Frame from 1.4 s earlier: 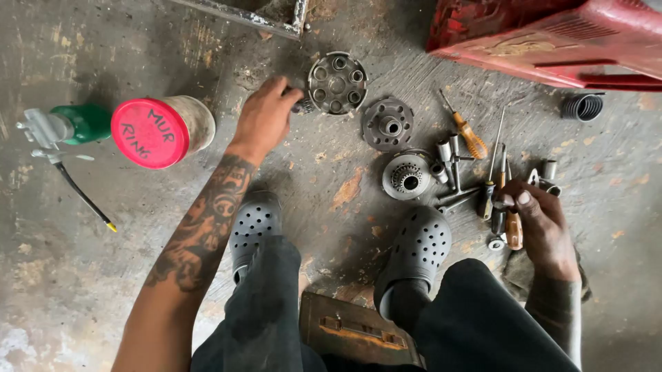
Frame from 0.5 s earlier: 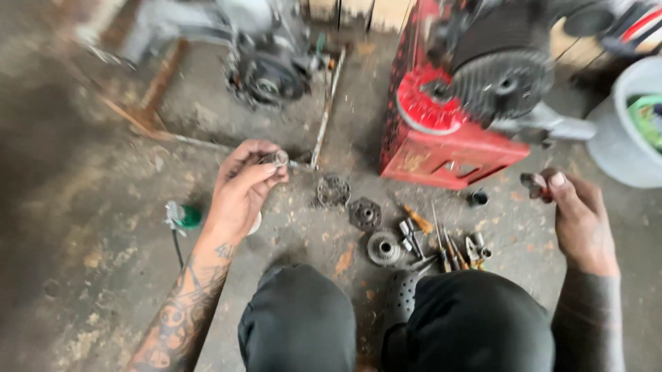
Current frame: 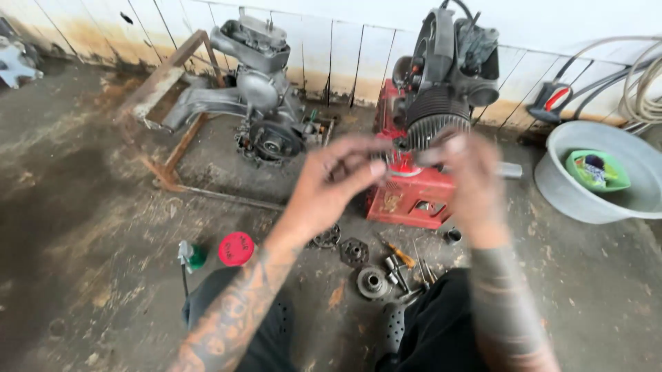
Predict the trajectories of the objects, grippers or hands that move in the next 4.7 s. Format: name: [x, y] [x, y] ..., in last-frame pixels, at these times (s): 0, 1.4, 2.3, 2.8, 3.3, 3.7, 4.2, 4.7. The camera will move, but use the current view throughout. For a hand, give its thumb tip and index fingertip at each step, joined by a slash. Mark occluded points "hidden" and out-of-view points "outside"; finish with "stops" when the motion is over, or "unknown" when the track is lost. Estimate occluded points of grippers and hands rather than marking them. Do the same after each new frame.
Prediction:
small metal coil spring: [379, 158] [364, 174] [368, 181] [369, 186] stops
small cleaning brush: [432, 155] [391, 183] [396, 179] [387, 192] [394, 194] [401, 179] [395, 186] [386, 196]
left hand: [378, 171]/[382, 142] [361, 181]/[361, 165] [365, 190]/[364, 171] [370, 196]/[370, 176] stops
right hand: [453, 131]/[443, 133] [398, 169]/[386, 177] [410, 161]/[402, 169] [401, 167]/[398, 180] [407, 172]/[401, 170] [416, 165]/[409, 172] [407, 164]/[400, 164] [397, 173]/[398, 187]

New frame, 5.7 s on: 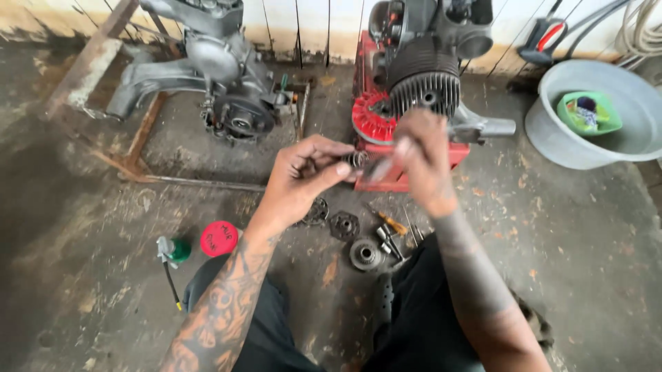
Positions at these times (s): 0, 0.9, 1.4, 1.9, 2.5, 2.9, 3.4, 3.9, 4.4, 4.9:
small metal coil spring: [355, 160] [360, 170] [362, 169] [359, 174] [354, 168] [351, 169] [360, 170] stops
small cleaning brush: [384, 166] [387, 154] [386, 163] [386, 167] [369, 192] [375, 179] [390, 158] [395, 153] [398, 143] [387, 157]
left hand: [346, 170]/[350, 150] [360, 181]/[358, 159] [362, 186]/[357, 171] [360, 187]/[361, 172] [357, 179]/[357, 159] [354, 180]/[348, 126] [364, 183]/[359, 134] [362, 183]/[359, 139] [366, 182]/[358, 143] [363, 186]/[358, 147]
right hand: [402, 144]/[396, 142] [403, 133]/[404, 133] [399, 145]/[397, 127] [398, 141]/[403, 145] [368, 170]/[392, 172] [385, 155]/[397, 163] [408, 131]/[409, 132] [406, 131]/[414, 140] [412, 126]/[419, 135] [398, 134]/[403, 139]

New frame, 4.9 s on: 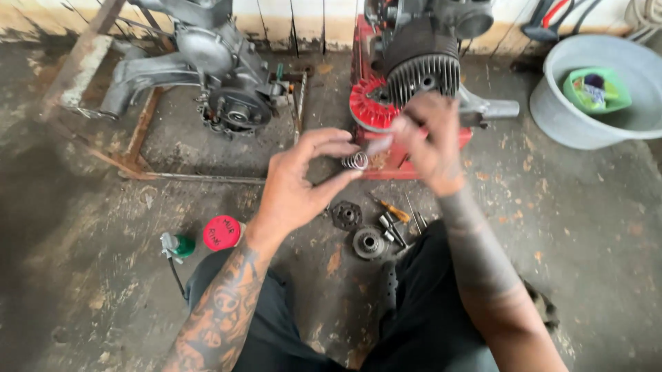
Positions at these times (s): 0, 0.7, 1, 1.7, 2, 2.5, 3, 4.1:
small cleaning brush: [382, 144] [380, 158] [390, 141] [363, 164] [366, 160] [364, 179] [382, 141] [382, 140]
right hand: [392, 120]/[398, 124] [392, 134]/[395, 132] [425, 125]/[419, 104] [371, 137]/[385, 146] [376, 137]/[389, 147] [369, 155]/[382, 155] [398, 115]/[402, 138] [393, 118]/[402, 130]

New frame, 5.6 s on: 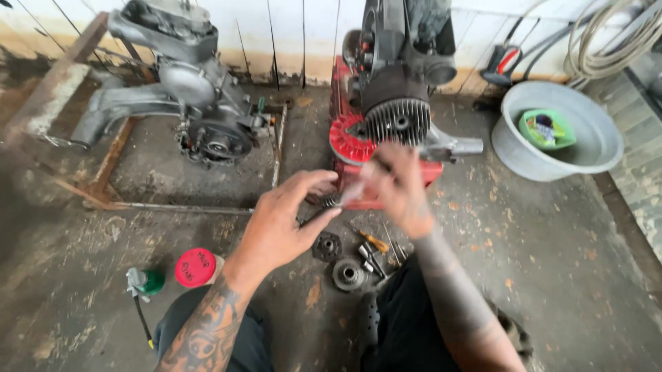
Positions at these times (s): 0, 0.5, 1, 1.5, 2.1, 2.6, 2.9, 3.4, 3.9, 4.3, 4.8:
small metal coil spring: [331, 202] [333, 195] [327, 195] [328, 197] [340, 191] [346, 197] [342, 194] [338, 193] [343, 188] [343, 187] [340, 197]
small cleaning brush: [355, 190] [358, 165] [349, 189] [354, 197] [365, 189] [372, 162] [369, 166] [362, 176] [356, 202] [373, 170] [366, 196]
left hand: [333, 214]/[336, 175] [340, 205]/[339, 171] [342, 201]/[339, 167] [335, 205]/[337, 166] [335, 192]/[340, 177] [342, 201]/[340, 189] [339, 207]/[333, 190] [333, 194]/[341, 175] [331, 194]/[331, 186] [329, 191]/[341, 177] [342, 210]/[331, 192]
right hand: [363, 164]/[369, 174] [369, 151]/[377, 160] [356, 166]/[367, 180] [361, 167]/[370, 174] [379, 158]/[381, 162] [385, 143]/[386, 155] [383, 148]/[381, 149] [376, 149]/[383, 166] [366, 160]/[376, 179] [390, 141]/[382, 146] [377, 164]/[374, 160]

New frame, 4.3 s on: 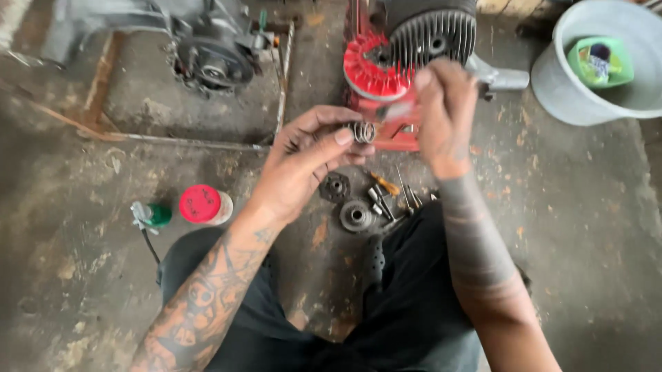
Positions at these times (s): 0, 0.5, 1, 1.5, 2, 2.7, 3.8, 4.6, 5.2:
small metal coil spring: [361, 132] [357, 146] [360, 143] [359, 142] [356, 142] [350, 148] [356, 146] [358, 152] [349, 137]
small cleaning brush: [397, 111] [386, 143] [400, 112] [387, 111] [378, 140] [394, 117] [373, 151] [374, 157] [378, 126]
left hand: [343, 137]/[359, 120] [358, 162]/[346, 139] [347, 150]/[352, 134] [343, 144]/[348, 139] [343, 149]/[341, 127] [351, 162]/[352, 131] [351, 159]/[351, 109] [362, 167]/[358, 118] [342, 141]/[349, 119]
right hand: [423, 73]/[412, 79] [405, 103]/[399, 98] [421, 85]/[422, 74] [401, 77]/[398, 107] [393, 96]/[393, 106] [414, 73]/[411, 108] [390, 96]/[400, 122] [394, 91]/[399, 123] [403, 78]/[406, 106]

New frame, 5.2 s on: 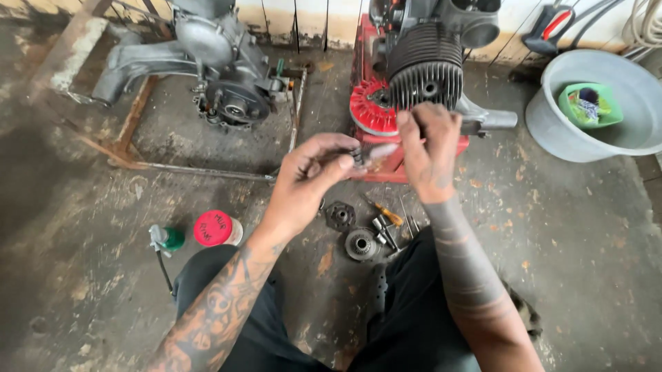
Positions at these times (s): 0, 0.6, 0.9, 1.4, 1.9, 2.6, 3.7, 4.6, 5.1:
small metal coil spring: [358, 158] [365, 161] [359, 162] [366, 166] [367, 170] [369, 171] [350, 182] [369, 167] [368, 168]
small cleaning brush: [383, 151] [387, 152] [381, 159] [392, 154] [385, 151] [390, 160] [371, 173] [386, 172] [391, 165]
left hand: [352, 160]/[358, 143] [357, 160]/[357, 153] [360, 164]/[359, 144] [374, 179]/[364, 137] [379, 184]/[364, 138] [377, 189]/[359, 165] [372, 198]/[365, 152] [370, 179]/[371, 153] [364, 164]/[362, 162]
right hand: [403, 111]/[406, 134] [408, 109]/[412, 131] [399, 113]/[402, 139] [414, 112]/[405, 136] [397, 110]/[407, 139] [397, 116]/[405, 147] [378, 127]/[403, 148] [402, 120]/[411, 145] [399, 121]/[412, 148]

